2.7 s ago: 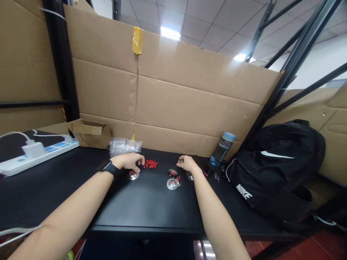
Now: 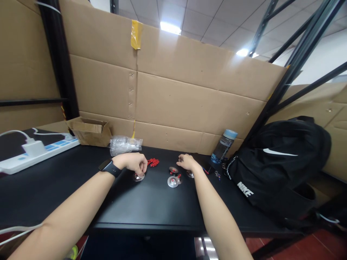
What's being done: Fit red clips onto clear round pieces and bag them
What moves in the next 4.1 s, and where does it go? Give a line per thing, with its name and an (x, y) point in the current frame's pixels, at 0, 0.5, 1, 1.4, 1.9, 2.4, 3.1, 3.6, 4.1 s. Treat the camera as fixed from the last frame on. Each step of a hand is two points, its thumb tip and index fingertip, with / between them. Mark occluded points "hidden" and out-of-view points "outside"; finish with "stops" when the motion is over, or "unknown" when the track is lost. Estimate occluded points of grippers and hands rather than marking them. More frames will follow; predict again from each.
clear round piece with red center: (139, 176) (141, 177) (151, 157) (159, 158) (161, 154) (160, 155) (162, 156) (175, 160) (182, 160)
left hand: (140, 178)/(142, 175) (141, 176)/(142, 174) (156, 155)/(155, 158) (159, 156)/(158, 158) (158, 152)/(158, 153) (158, 159)/(158, 159) (154, 161)/(156, 162) (151, 164)/(154, 165) (153, 162)/(154, 165)
right hand: (177, 164)/(178, 159) (176, 162)/(177, 156) (154, 167)/(154, 161) (157, 165)/(161, 163) (160, 156)/(163, 159) (158, 158)/(162, 161) (159, 162)/(159, 153) (174, 162)/(172, 156) (180, 160)/(181, 158)

